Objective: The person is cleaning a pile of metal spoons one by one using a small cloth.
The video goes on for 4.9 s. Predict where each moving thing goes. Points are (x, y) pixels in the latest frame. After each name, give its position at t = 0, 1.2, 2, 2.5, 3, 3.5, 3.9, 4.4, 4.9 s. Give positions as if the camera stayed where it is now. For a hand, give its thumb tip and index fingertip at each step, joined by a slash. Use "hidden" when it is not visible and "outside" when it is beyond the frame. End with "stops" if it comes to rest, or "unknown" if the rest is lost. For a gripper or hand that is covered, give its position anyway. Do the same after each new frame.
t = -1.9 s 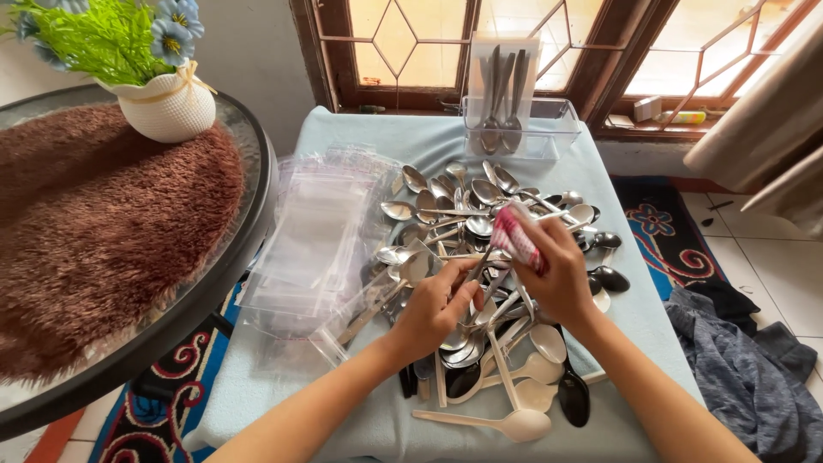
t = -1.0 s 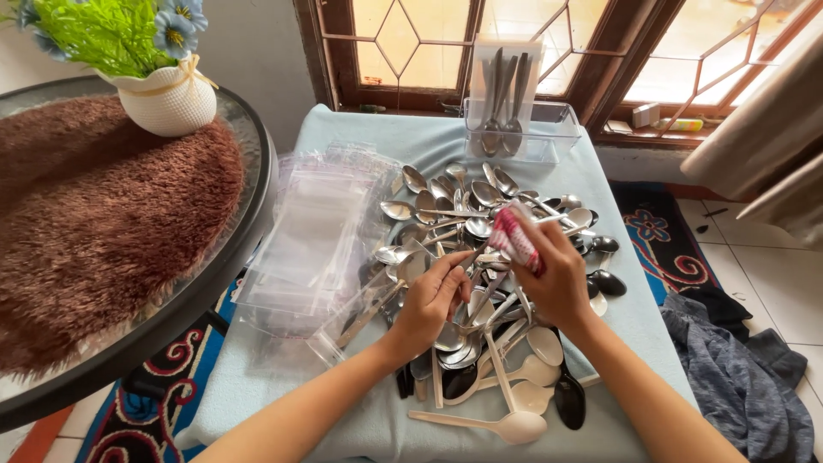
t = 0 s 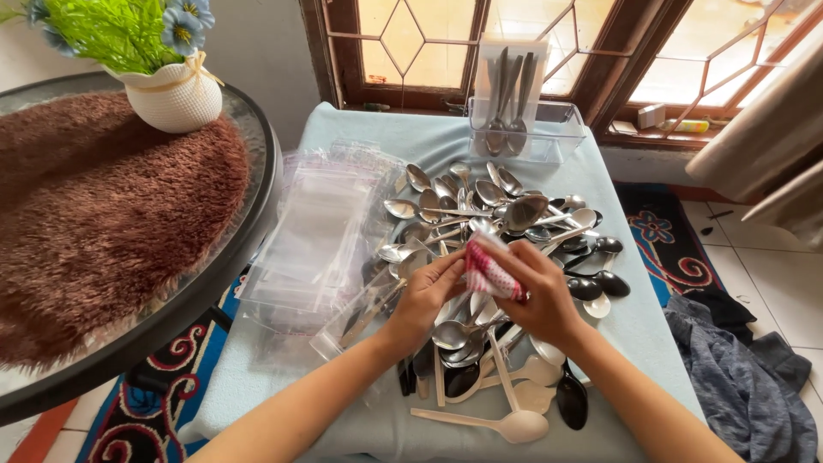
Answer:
metal spoon: (489, 242) (479, 229) (485, 232) (486, 237) (488, 237) (485, 237) (487, 235) (491, 243) (510, 246)
small red and white patterned cloth: (490, 269) (479, 281) (473, 292) (476, 293) (482, 295) (477, 301) (474, 294) (528, 227) (524, 227)
left hand: (463, 261)/(483, 245) (430, 246)/(480, 235) (456, 258)/(483, 237) (447, 254)/(484, 240) (462, 265)/(484, 243) (441, 250)/(488, 243) (457, 260)/(486, 240) (471, 271)/(488, 242) (471, 267)/(482, 230)
right hand: (495, 287)/(481, 245) (482, 295)/(468, 260) (473, 307)/(452, 272) (478, 307)/(458, 273) (482, 303)/(464, 278) (480, 311)/(456, 284) (478, 308)/(454, 275) (537, 246)/(535, 206) (529, 255)/(533, 231)

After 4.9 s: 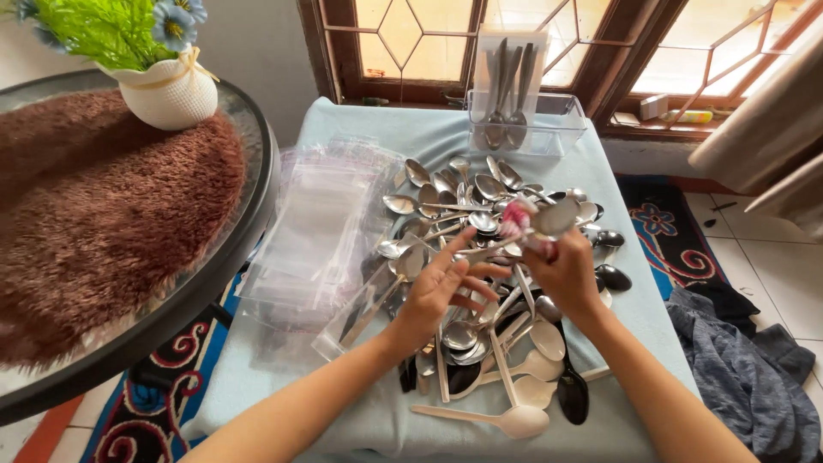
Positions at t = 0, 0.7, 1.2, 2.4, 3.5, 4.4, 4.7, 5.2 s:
metal spoon: (504, 242) (483, 241) (484, 241) (481, 247) (475, 233) (480, 239) (476, 232) (482, 238)
small red and white patterned cloth: (519, 221) (525, 222) (530, 218) (508, 241) (513, 223) (468, 277) (487, 257) (486, 255)
left hand: (466, 264)/(476, 226) (462, 267)/(479, 245) (462, 266)/(480, 244) (463, 270)/(479, 250) (449, 260)/(469, 240) (437, 254)/(480, 252) (433, 249)/(473, 245) (448, 251)/(469, 251)
right hand: (525, 249)/(528, 226) (534, 236)/(529, 198) (536, 238)/(533, 191) (514, 258)/(500, 220) (525, 247)/(515, 207) (486, 293)/(454, 263) (501, 275)/(477, 238) (505, 276)/(477, 236)

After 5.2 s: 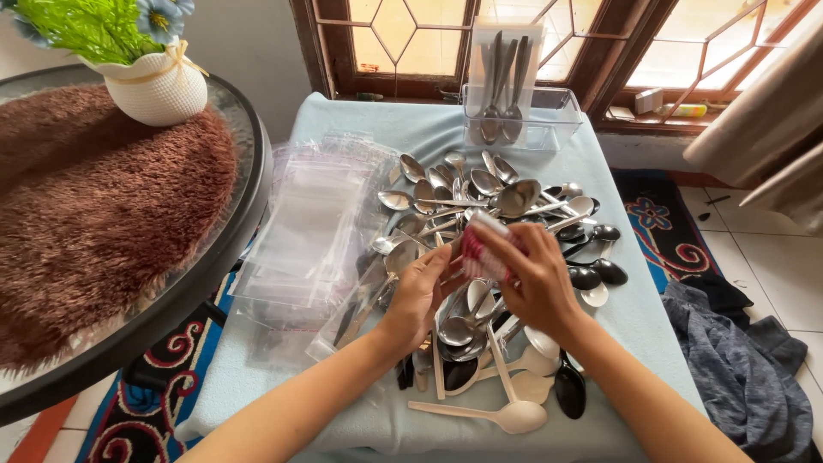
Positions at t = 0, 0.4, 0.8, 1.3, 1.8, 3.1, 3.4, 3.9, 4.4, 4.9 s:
metal spoon: (482, 231) (482, 239) (476, 232) (505, 260) (484, 232) (489, 241) (490, 240) (485, 237) stops
small red and white patterned cloth: (486, 250) (514, 225) (548, 201) (564, 199) (518, 223) (550, 202) (554, 202) (548, 207) (517, 222) (541, 212)
left hand: (448, 245)/(469, 245) (467, 265)/(480, 246) (446, 258)/(463, 243) (476, 270)/(493, 288) (458, 254)/(479, 244) (466, 270)/(484, 248) (466, 265)/(485, 245) (462, 265)/(481, 244) stops
right hand: (505, 271)/(477, 230) (527, 244)/(509, 207) (549, 220)/(548, 177) (560, 226)/(552, 199) (520, 243)/(515, 207) (546, 216)/(551, 180) (546, 214)/(559, 187) (540, 223)/(551, 193) (520, 245)/(516, 209) (532, 227)/(544, 185)

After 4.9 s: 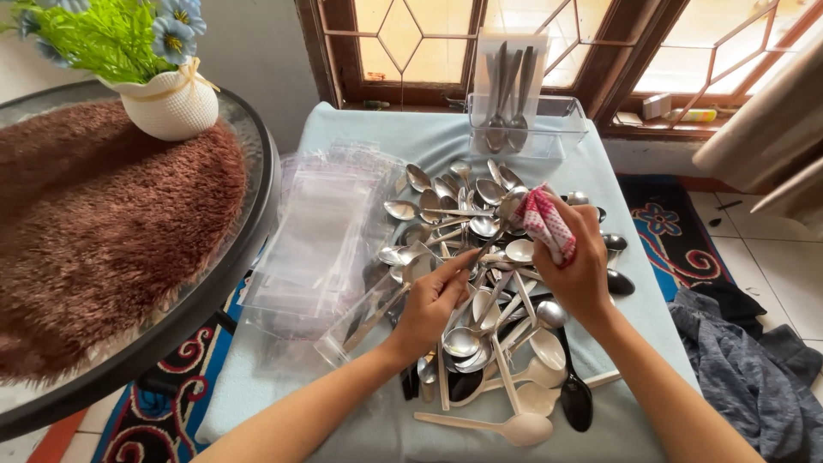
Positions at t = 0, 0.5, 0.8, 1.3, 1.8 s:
small red and white patterned cloth: (547, 224) (547, 216) (527, 225) (524, 227) (522, 233)
right hand: (538, 238)/(549, 197) (542, 233)/(545, 193) (517, 247)/(530, 201) (523, 249)/(523, 203) (518, 256)/(519, 211)

